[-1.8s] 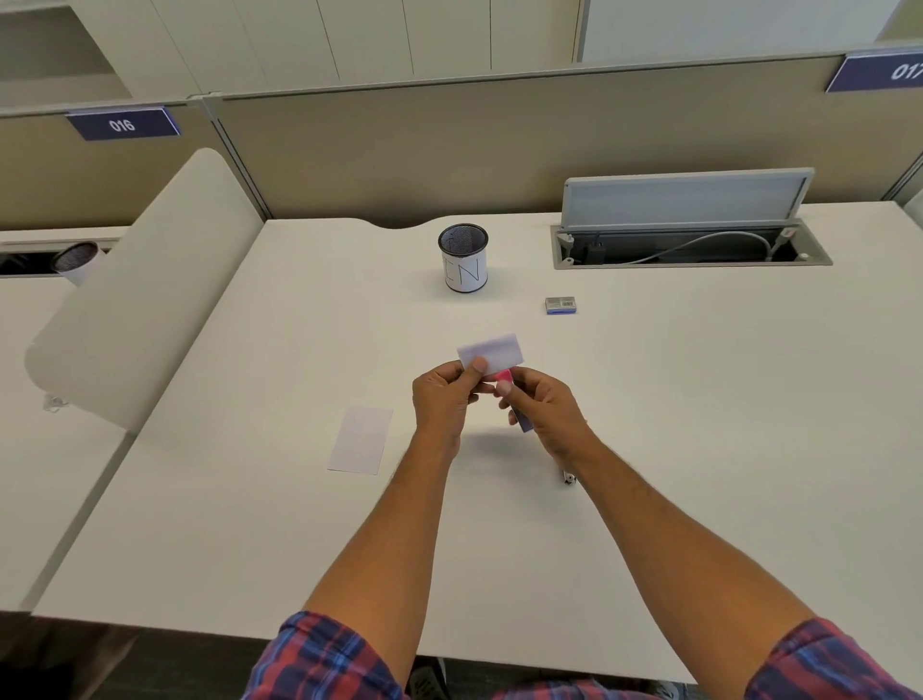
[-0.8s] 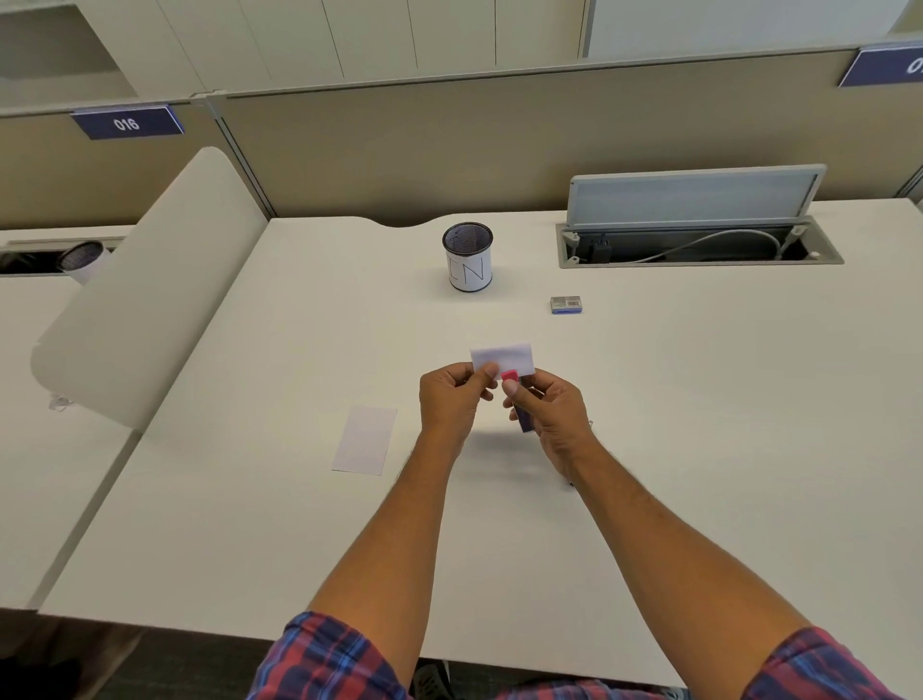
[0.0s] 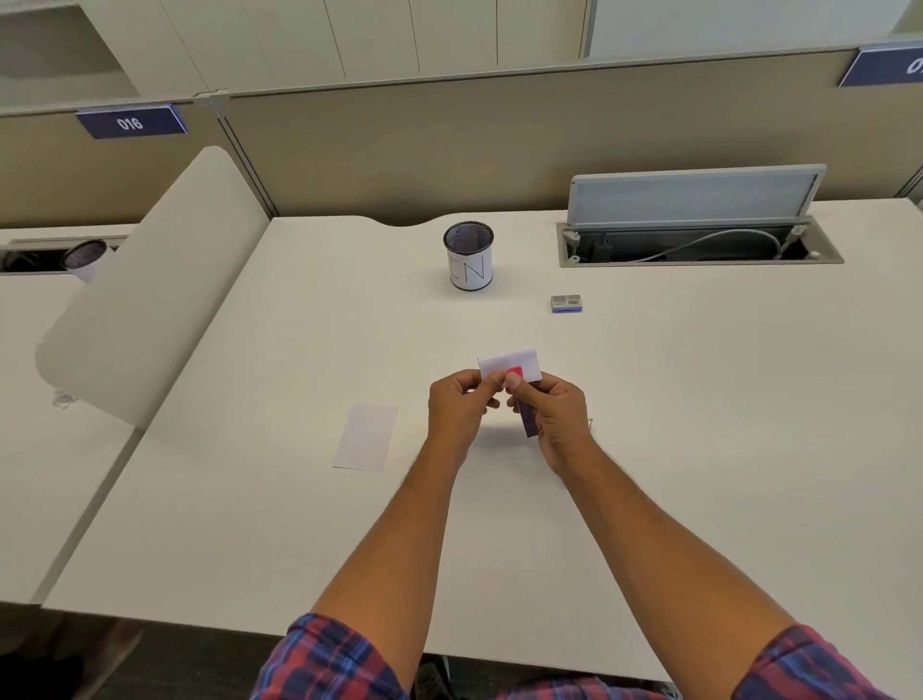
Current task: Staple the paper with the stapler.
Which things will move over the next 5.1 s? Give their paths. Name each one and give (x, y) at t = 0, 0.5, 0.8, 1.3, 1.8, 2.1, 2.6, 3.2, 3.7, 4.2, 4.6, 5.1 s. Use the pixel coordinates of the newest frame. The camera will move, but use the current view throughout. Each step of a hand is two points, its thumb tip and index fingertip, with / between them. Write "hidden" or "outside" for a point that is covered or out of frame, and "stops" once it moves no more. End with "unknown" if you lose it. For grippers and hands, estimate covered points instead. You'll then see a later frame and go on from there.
folded white paper: (509, 364) (508, 360) (507, 363) (496, 361) (497, 370) (512, 376) (514, 369) (509, 367) (501, 368) (493, 349) (487, 312) (481, 233)
pink and metal stapler: (524, 403) (523, 402) (524, 403) (548, 400) (553, 378) (567, 374) (557, 384) (554, 382) (549, 382) (551, 362) (544, 324) (525, 234)
left hand: (500, 370)/(499, 384) (518, 369)/(516, 373) (516, 371)/(517, 384) (477, 368)/(495, 371) (509, 397)/(523, 403) (478, 365)/(490, 379) (495, 379)/(495, 382) (498, 378)/(496, 380) (492, 378)/(489, 380) (485, 360)/(479, 361) (477, 322)/(471, 322) (459, 276)/(448, 247)
right hand: (510, 376)/(506, 381) (511, 373)/(505, 376) (509, 374)/(507, 386) (548, 353)/(529, 369) (514, 372)/(521, 384) (529, 374)/(543, 382) (515, 380)/(519, 384) (512, 378)/(515, 382) (508, 379)/(516, 388) (515, 353)/(520, 364) (512, 318)/(513, 327) (499, 236)/(498, 246)

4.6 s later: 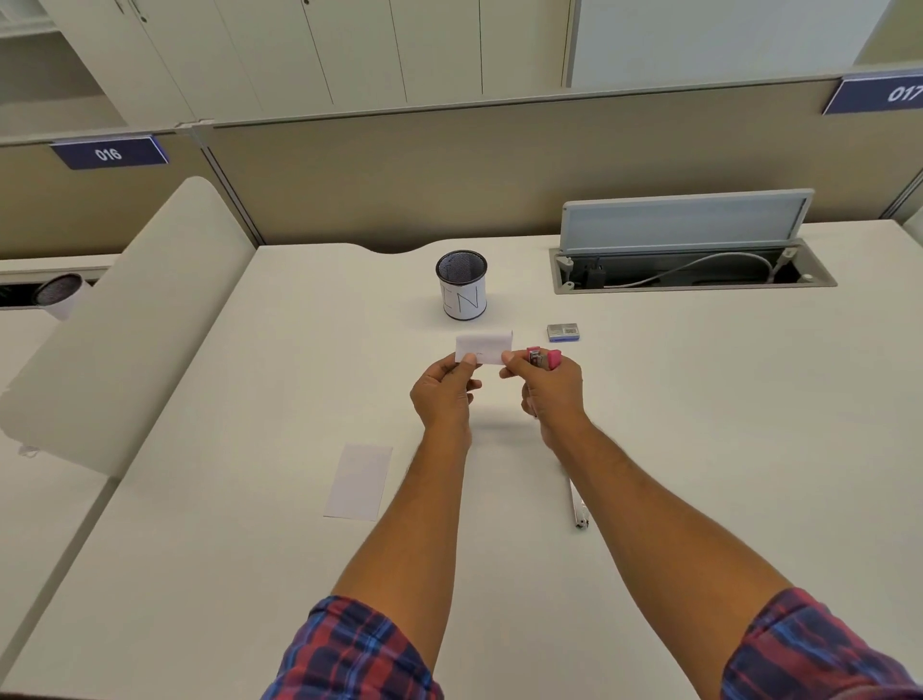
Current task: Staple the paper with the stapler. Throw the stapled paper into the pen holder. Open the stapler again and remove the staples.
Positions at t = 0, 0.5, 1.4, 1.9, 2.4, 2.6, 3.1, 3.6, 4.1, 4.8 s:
folded white paper: (485, 348) (476, 265) (469, 274) hidden hidden hidden hidden hidden hidden hidden
pink and metal stapler: (544, 359) (521, 266) (496, 257) (527, 331) (589, 410) (611, 439) (644, 479) (630, 467) (539, 463) (528, 490)
left hand: (474, 359)/(468, 358) (454, 309)/(441, 279) (475, 308)/(451, 270) (527, 330)/(524, 319) (583, 394)/(568, 377) (601, 417)/(592, 405) (633, 459)/(629, 482) (629, 437)/(633, 454) (530, 430)/(538, 449) (521, 451)/(516, 477)
right hand: (511, 354)/(512, 363) (494, 268)/(494, 278) (474, 258)/(484, 273) (541, 296)/(516, 326) (597, 382)/(579, 392) (615, 408)/(604, 419) (652, 450)/(643, 467) (647, 441)/(637, 455) (554, 440)/(569, 464) (544, 459)/(562, 473)

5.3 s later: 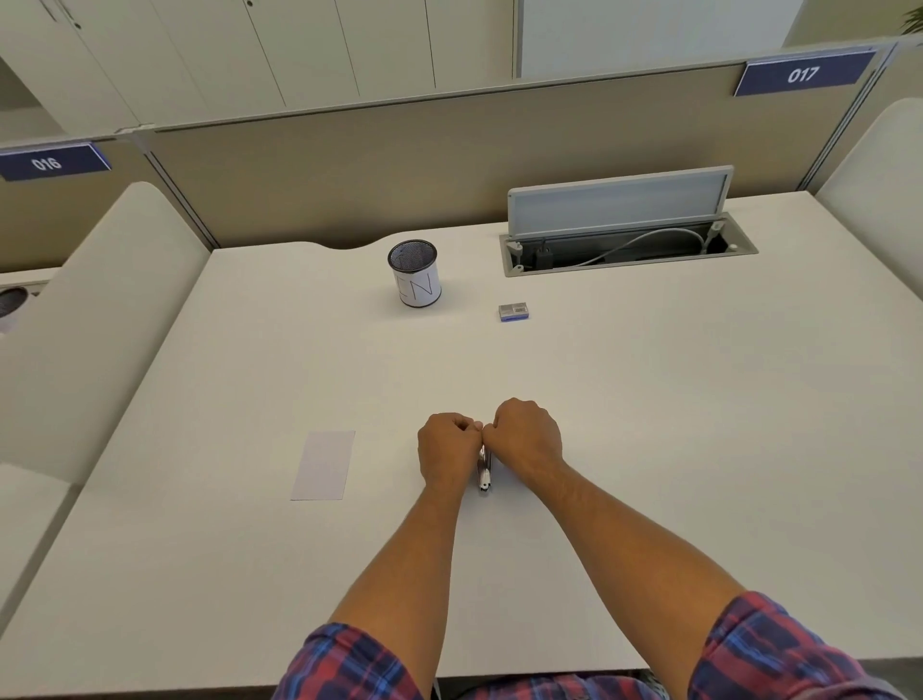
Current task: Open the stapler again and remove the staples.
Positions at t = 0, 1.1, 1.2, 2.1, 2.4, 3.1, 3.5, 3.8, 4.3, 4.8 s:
silver metal stapler: (530, 458) (530, 458) (530, 458) (530, 453) (528, 453) (525, 427) (530, 412) (530, 413) (523, 379) (520, 370)
left hand: (476, 427)/(480, 436) (476, 417)/(477, 403) (477, 418)/(478, 406) (481, 435)/(475, 428) (519, 455)/(508, 460) (519, 400)/(525, 420) (513, 386)/(518, 389) (517, 383)/(517, 385) (510, 389)/(516, 381) (465, 379)/(469, 370)
right hand: (498, 432)/(508, 440) (540, 406)/(548, 416) (540, 407)/(549, 418) (521, 414)/(532, 412) (532, 416)/(554, 434) (536, 396)/(544, 410) (521, 386)/(517, 395) (519, 378)/(515, 398) (520, 382)/(520, 388) (585, 364)/(566, 359)

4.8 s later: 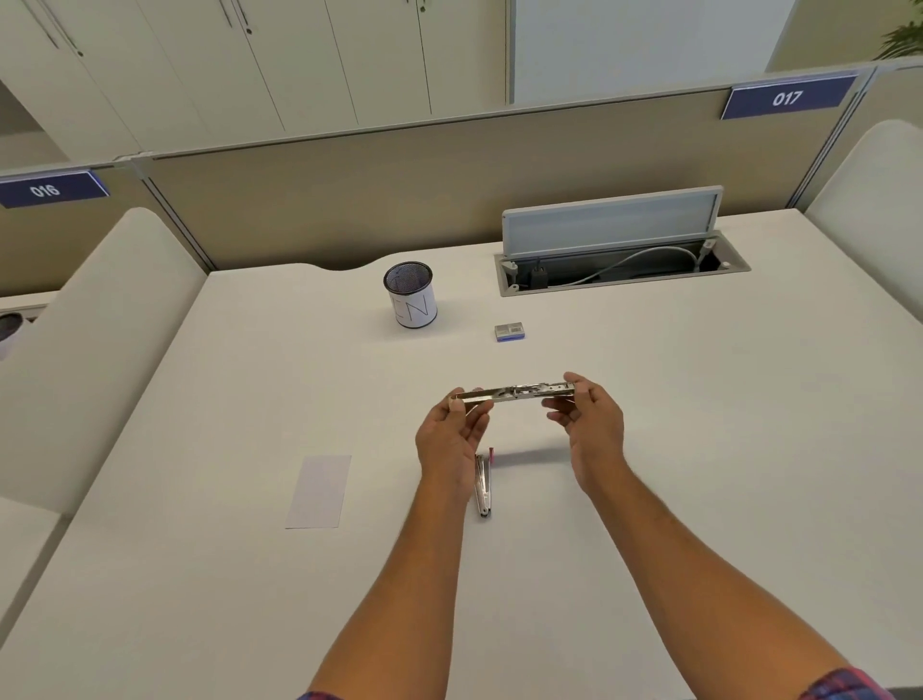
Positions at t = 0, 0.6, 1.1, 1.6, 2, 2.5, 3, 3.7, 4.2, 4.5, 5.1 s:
silver metal stapler: (516, 393) (542, 416) (554, 421) (552, 419) (562, 410) (553, 402) (549, 419) (550, 399) (554, 396) (543, 391) (550, 415)
left hand: (461, 403)/(465, 394) (538, 434)/(556, 395) (545, 431)/(580, 396) (548, 430)/(563, 409) (567, 409)/(550, 410) (550, 398)/(555, 403) (547, 423)/(555, 427) (546, 411)/(548, 414) (546, 407)/(550, 414) (529, 398)/(538, 393) (525, 413)/(535, 411)
right hand: (581, 387)/(562, 381) (579, 405)/(562, 401) (581, 399)/(568, 405) (577, 397)/(562, 404) (582, 393)/(566, 400) (566, 350)/(563, 347) (580, 370)/(572, 375) (572, 383)/(562, 369) (558, 412)/(551, 383) (563, 402)/(556, 375) (576, 422)/(565, 416)

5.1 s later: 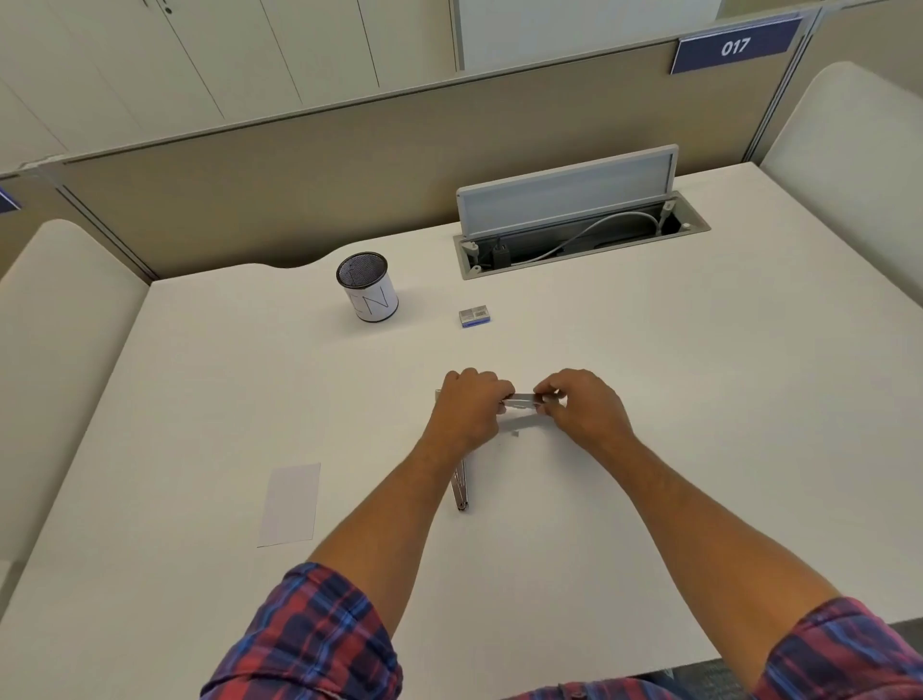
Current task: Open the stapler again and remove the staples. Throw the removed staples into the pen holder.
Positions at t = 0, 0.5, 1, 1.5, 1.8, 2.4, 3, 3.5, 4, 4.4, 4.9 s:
silver metal stapler: (519, 400) (517, 376) (494, 384) (478, 391) (479, 389) (475, 400) stops
small strip of staples: (515, 433) (515, 433) (515, 433) (515, 433) (515, 433) (515, 433) (508, 437) (500, 425) (491, 412) (486, 416) hidden
left hand: (494, 401)/(505, 397) (491, 389)/(501, 366) (474, 389)/(465, 395) (458, 400)/(457, 392) (460, 401)/(457, 391) (496, 439)/(496, 445) (498, 438)/(496, 440) (462, 424)/(477, 428) (492, 412)/(492, 410) (482, 421)/(481, 416) (474, 419)/(477, 415)
right hand: (546, 404)/(535, 399) (550, 380)/(549, 379) (523, 392)/(523, 376) (521, 390)/(515, 380) (522, 387)/(519, 383) (522, 429)/(516, 430) (515, 436)/(509, 430) (521, 433)/(516, 434) (498, 423)/(503, 415) (494, 432)/(494, 416) (501, 445)/(498, 442)

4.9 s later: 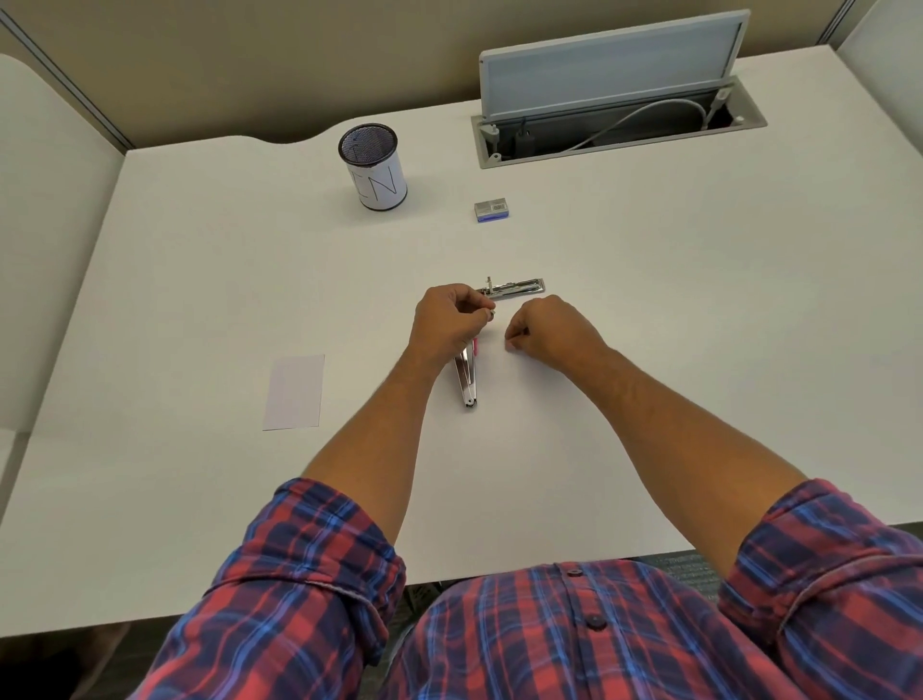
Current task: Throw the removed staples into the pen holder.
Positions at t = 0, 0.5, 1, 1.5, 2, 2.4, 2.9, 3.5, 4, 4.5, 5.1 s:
small strip of staples: hidden hidden hidden hidden hidden hidden hidden hidden (503, 305) (515, 319) hidden
left hand: (488, 316)/(491, 312) (482, 310)/(487, 305) (476, 302)/(481, 297) (472, 303)/(477, 298) (473, 311)/(479, 306) (470, 311)/(478, 305) (468, 306)/(476, 300) (469, 307)/(476, 301) (496, 308)/(501, 307) (514, 320)/(509, 315) (506, 338)/(510, 341)
right hand: (513, 345)/(510, 342) (519, 327)/(515, 319) (509, 336)/(512, 331) (530, 329)/(534, 338) (514, 341)/(515, 341) (513, 336)/(515, 337) (519, 333)/(520, 333) (519, 334)/(520, 332) (511, 299)/(510, 301) (519, 321)/(517, 322) (546, 320)/(542, 325)

